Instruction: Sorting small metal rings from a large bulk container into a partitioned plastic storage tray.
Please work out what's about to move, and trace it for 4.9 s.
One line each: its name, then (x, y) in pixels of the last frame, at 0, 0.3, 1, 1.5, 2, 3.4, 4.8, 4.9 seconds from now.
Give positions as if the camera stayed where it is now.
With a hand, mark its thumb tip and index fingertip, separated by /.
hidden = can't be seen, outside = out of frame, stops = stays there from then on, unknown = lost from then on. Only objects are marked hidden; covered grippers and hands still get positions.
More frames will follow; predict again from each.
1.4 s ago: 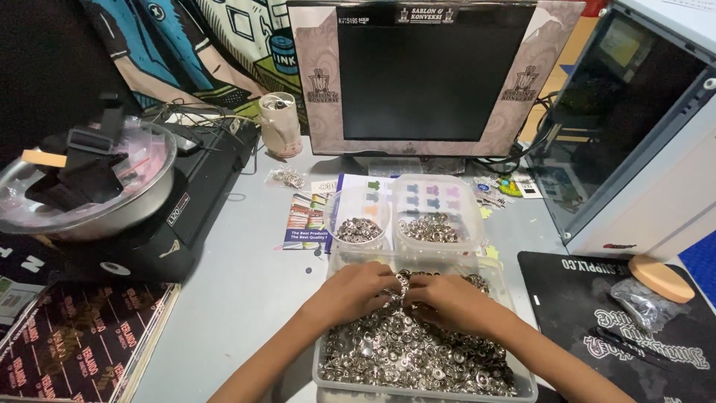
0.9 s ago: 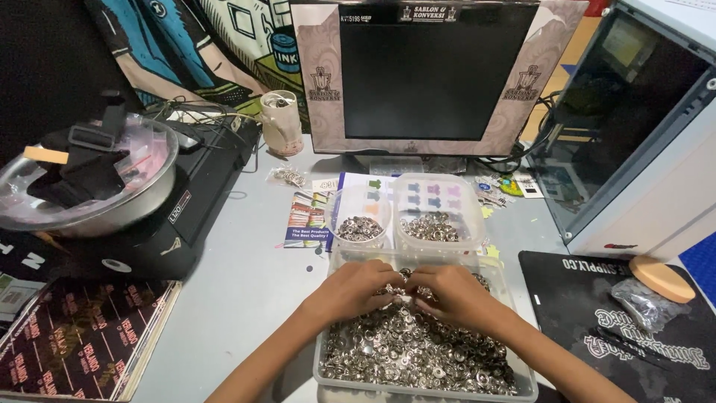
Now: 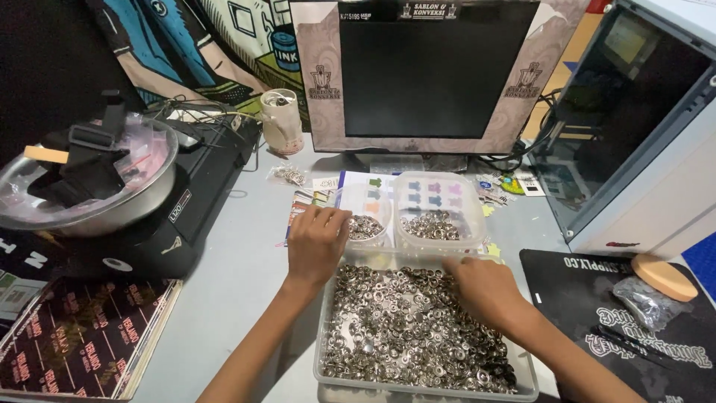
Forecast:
left hand: (343, 221)/(348, 217) (361, 228)/(360, 211) (376, 244)/(383, 233) (389, 269)/(400, 263) (401, 277)/(403, 268) (354, 219)/(348, 206) (404, 288)/(407, 281) (402, 286)/(404, 285)
right hand: (462, 283)/(447, 271) (471, 313)/(453, 307) (429, 296)/(414, 287) (425, 323)/(423, 318) (412, 285)/(405, 278) (413, 311)/(413, 310) (412, 289)/(409, 287) (409, 288)/(404, 288)

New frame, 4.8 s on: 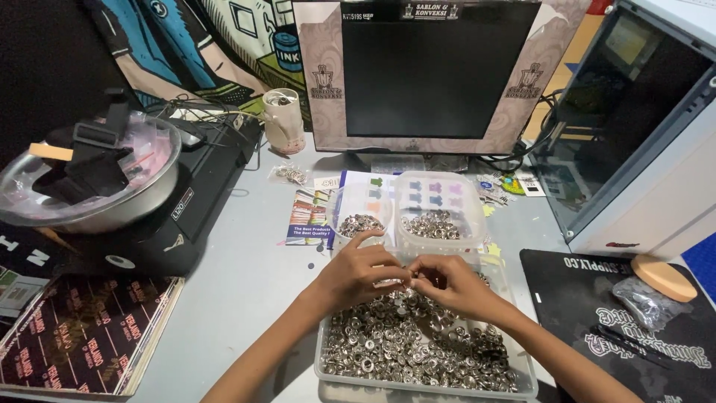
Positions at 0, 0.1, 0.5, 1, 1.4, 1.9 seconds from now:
small silver metal ring: (411, 279) (409, 279) (406, 274) (371, 228) hidden hidden
left hand: (405, 287)/(408, 279) (402, 285)/(405, 283) (400, 281)/(399, 280) (370, 230)/(371, 225) (371, 234)/(375, 208) (385, 254)/(391, 241)
right hand: (413, 287)/(410, 286) (410, 287)/(404, 287) (414, 285)/(405, 280) (404, 306)/(398, 302) (398, 373)/(370, 365) (458, 322)/(451, 333)

